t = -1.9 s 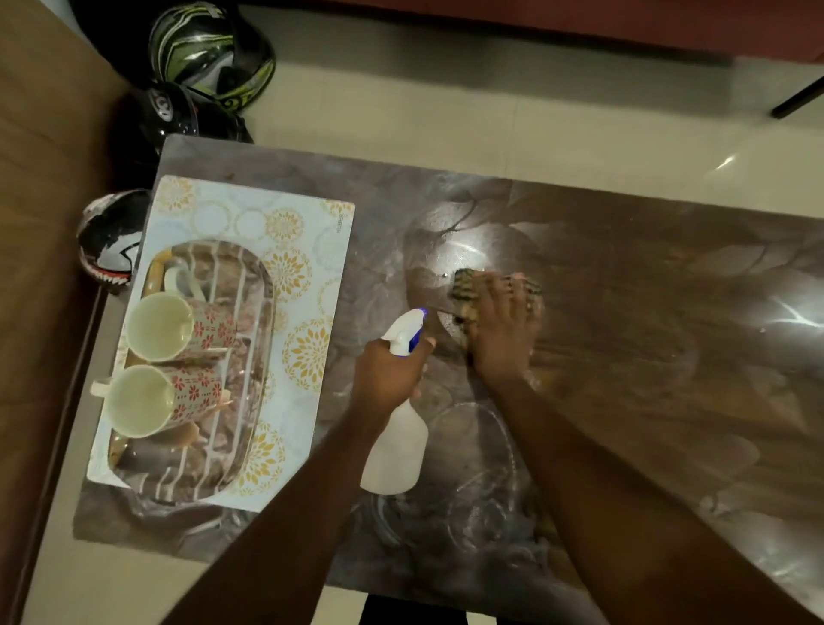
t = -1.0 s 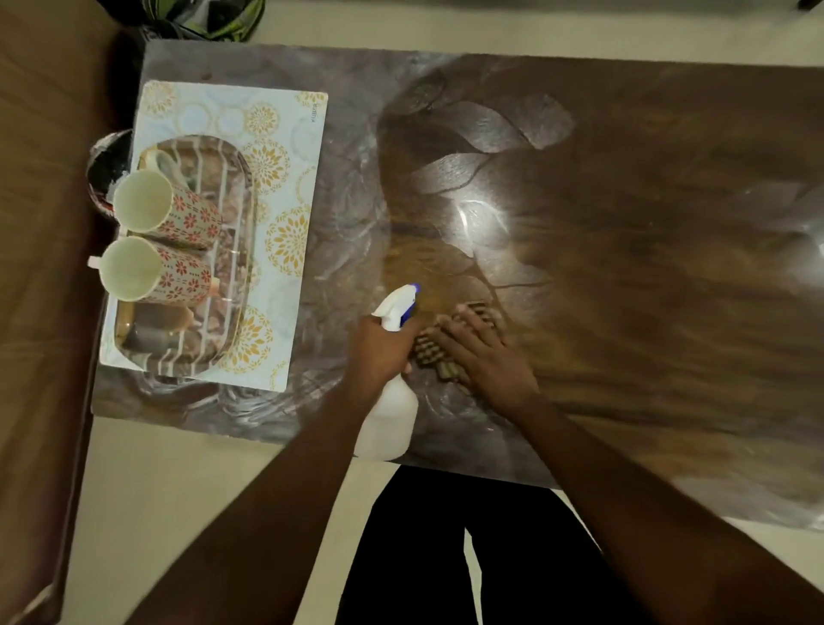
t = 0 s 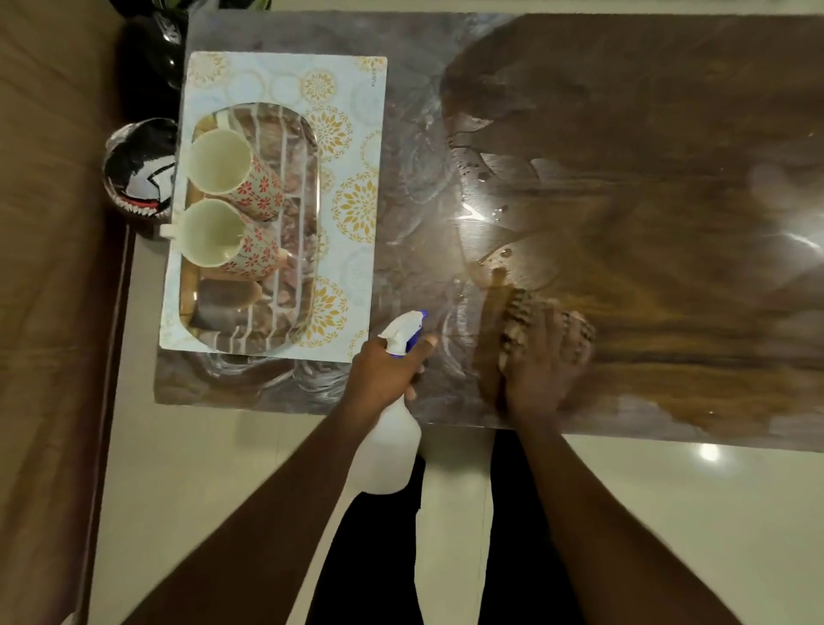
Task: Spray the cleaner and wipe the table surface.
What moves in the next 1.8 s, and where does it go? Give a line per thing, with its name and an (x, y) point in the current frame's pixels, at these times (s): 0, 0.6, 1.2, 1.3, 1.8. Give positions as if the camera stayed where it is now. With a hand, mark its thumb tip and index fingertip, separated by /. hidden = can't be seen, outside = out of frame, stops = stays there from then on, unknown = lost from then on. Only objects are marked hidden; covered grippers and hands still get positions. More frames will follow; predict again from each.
white spray bottle with blue nozzle: (389, 429) (371, 426) (480, 395) (536, 398) (585, 359)
checkered cleaning cloth: (541, 335) (551, 346) (800, 357) (715, 336) outside
left hand: (430, 337)/(418, 343) (420, 338)/(411, 331) (537, 318)/(521, 294) (591, 322)/(574, 298) (629, 278)/(608, 264)
right hand: (500, 349)/(520, 311) (523, 363)/(540, 326) (767, 356)/(795, 331) (690, 348)/(714, 311) (774, 303)/(808, 270)

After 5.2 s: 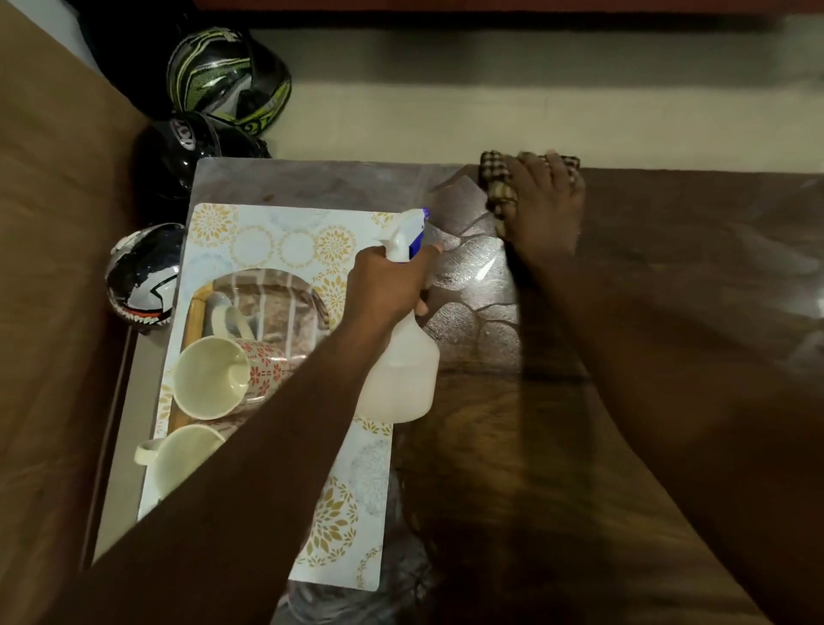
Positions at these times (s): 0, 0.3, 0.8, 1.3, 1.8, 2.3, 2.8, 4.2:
white spray bottle with blue nozzle: (402, 350) (411, 418) (386, 547) outside outside outside (817, 486) outside
checkered cleaning cloth: (521, 184) (477, 394) (458, 466) (452, 565) (440, 560) (634, 551) (822, 535) outside
left hand: (438, 243)/(428, 273) (437, 322)/(427, 348) (413, 473)/(402, 499) (393, 578)/(376, 581) (390, 598)/(376, 584) (506, 601)/(493, 617) outside outside
right hand: (502, 209)/(504, 165) (465, 431)/(443, 385) (427, 532)/(426, 482) outside/(419, 595) outside/(420, 595) outside/(638, 574) outside outside

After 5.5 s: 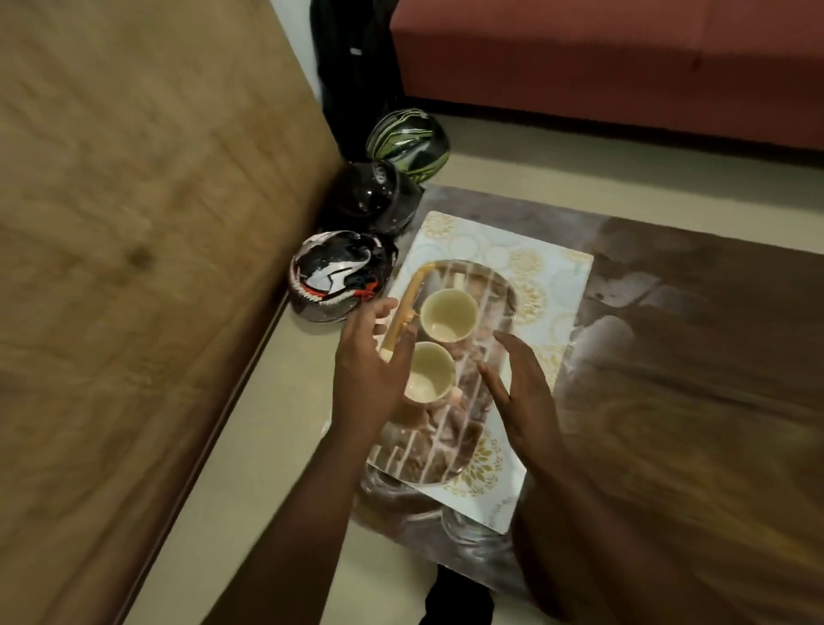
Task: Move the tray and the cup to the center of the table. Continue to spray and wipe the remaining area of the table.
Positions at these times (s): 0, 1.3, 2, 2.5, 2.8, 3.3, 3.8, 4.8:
white spray bottle with blue nozzle: outside outside outside outside outside outside outside (704, 399)
shiny metal tray: (444, 374) (434, 371) (684, 441) (809, 475) (814, 476) (806, 456) stops
placemat with yellow floral pattern: (470, 361) (462, 360) (692, 425) (807, 453) (815, 454) (778, 413) stops
cream mug with red flowers: (449, 317) (447, 318) (710, 384) outside stops
cream mug with red flowers: (427, 374) (423, 376) (717, 459) outside outside stops
left hand: (410, 326)/(397, 306) (380, 346)/(380, 343) (631, 416)/(617, 396) (771, 448)/(742, 424) (794, 390)/(762, 359) outside outside (820, 372)/(783, 353)
right hand: (480, 363)/(494, 333) (483, 388)/(497, 360) (765, 463)/(772, 433) outside outside outside outside outside

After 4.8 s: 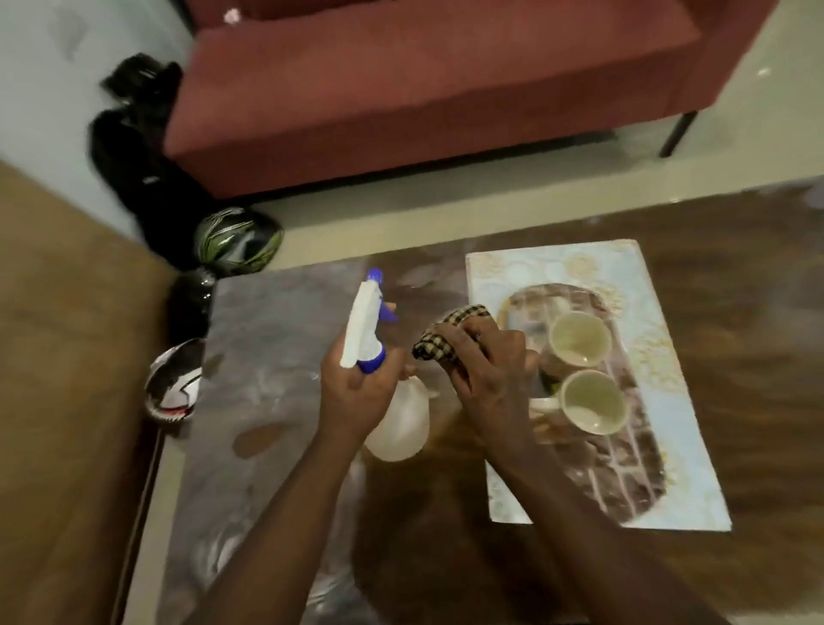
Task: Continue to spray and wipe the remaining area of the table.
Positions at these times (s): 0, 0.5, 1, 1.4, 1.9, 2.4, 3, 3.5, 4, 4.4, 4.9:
white spray bottle with blue nozzle: (390, 393) (235, 460) (246, 416) (252, 396) (225, 388) (223, 383) (236, 411) (239, 457) (250, 524) (233, 592) outside
checkered cleaning cloth: (457, 335) (312, 362) (333, 362) (333, 335) (337, 311) (329, 282) (316, 357) (335, 369) (321, 452) (318, 512) (352, 562)
left hand: (400, 352)/(390, 344) (225, 388)/(231, 396) (259, 335)/(263, 340) (263, 315)/(269, 325) (232, 303)/(228, 319) (237, 302)/(229, 313) (244, 328)/(252, 317) (252, 380)/(253, 379) (257, 446)/(261, 439) (245, 510)/(243, 519) (246, 535)/(242, 555)
right hand: (449, 358)/(444, 323) (283, 393)/(286, 374) (314, 367)/(312, 347) (305, 345)/(314, 322) (308, 305)/(317, 288) (293, 282)/(307, 270) (289, 370)/(287, 348) (304, 378)/(309, 353) (286, 465)/(287, 436) (277, 529)/(281, 492) (319, 563)/(325, 525)

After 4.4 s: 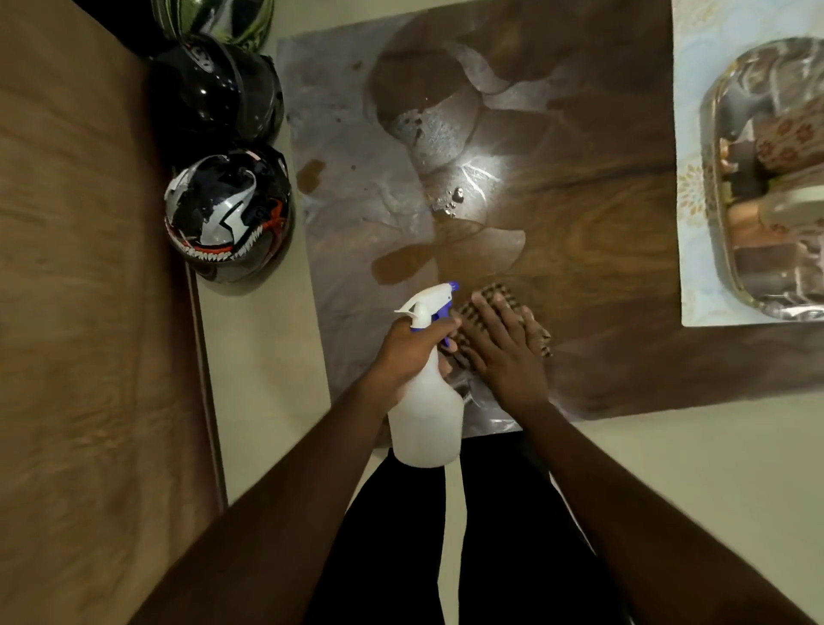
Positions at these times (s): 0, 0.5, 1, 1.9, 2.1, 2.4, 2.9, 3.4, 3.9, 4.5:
white spray bottle with blue nozzle: (426, 399) (415, 435) (381, 451) (329, 396) (315, 373) (312, 326) (304, 272) (270, 204) (240, 172) (240, 198)
checkered cleaning cloth: (498, 327) (538, 370) (498, 353) (394, 292) (429, 285) (386, 276) (423, 178) (389, 97) (306, 65) (364, 85)
left hand: (451, 325)/(452, 334) (438, 350)/(440, 368) (397, 359)/(389, 335) (340, 302)/(337, 298) (329, 279)/(324, 276) (321, 233)/(318, 237) (320, 171)/(318, 167) (294, 111)/(294, 97) (254, 82)/(259, 96) (261, 120)/(265, 104)
right hand: (469, 343)/(466, 308) (516, 371)/(521, 338) (471, 353)/(481, 321) (366, 318)/(361, 285) (407, 283)/(406, 251) (375, 292)/(363, 265) (402, 176)/(402, 143) (367, 86)/(383, 67) (295, 86)/(304, 65) (344, 86)/(355, 61)

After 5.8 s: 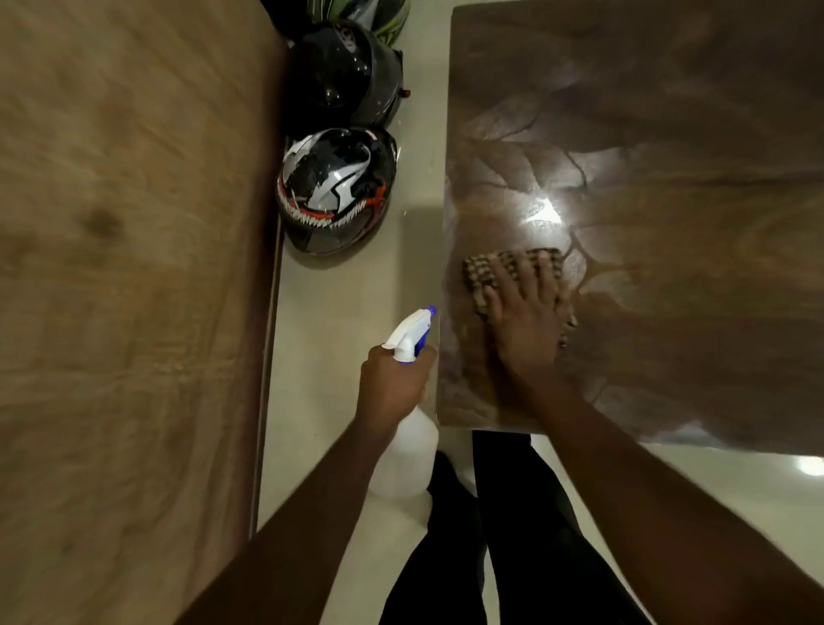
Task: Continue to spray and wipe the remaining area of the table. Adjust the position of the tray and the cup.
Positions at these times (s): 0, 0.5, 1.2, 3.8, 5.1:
white spray bottle with blue nozzle: (407, 436) (441, 488) (555, 435) outside outside
checkered cleaning cloth: (518, 290) (603, 371) (647, 349) outside outside
left hand: (435, 348)/(430, 345) (474, 390)/(461, 392) (568, 338)/(545, 354) outside outside
right hand: (494, 290)/(498, 259) (557, 359)/(570, 327) (609, 357)/(606, 321) outside outside

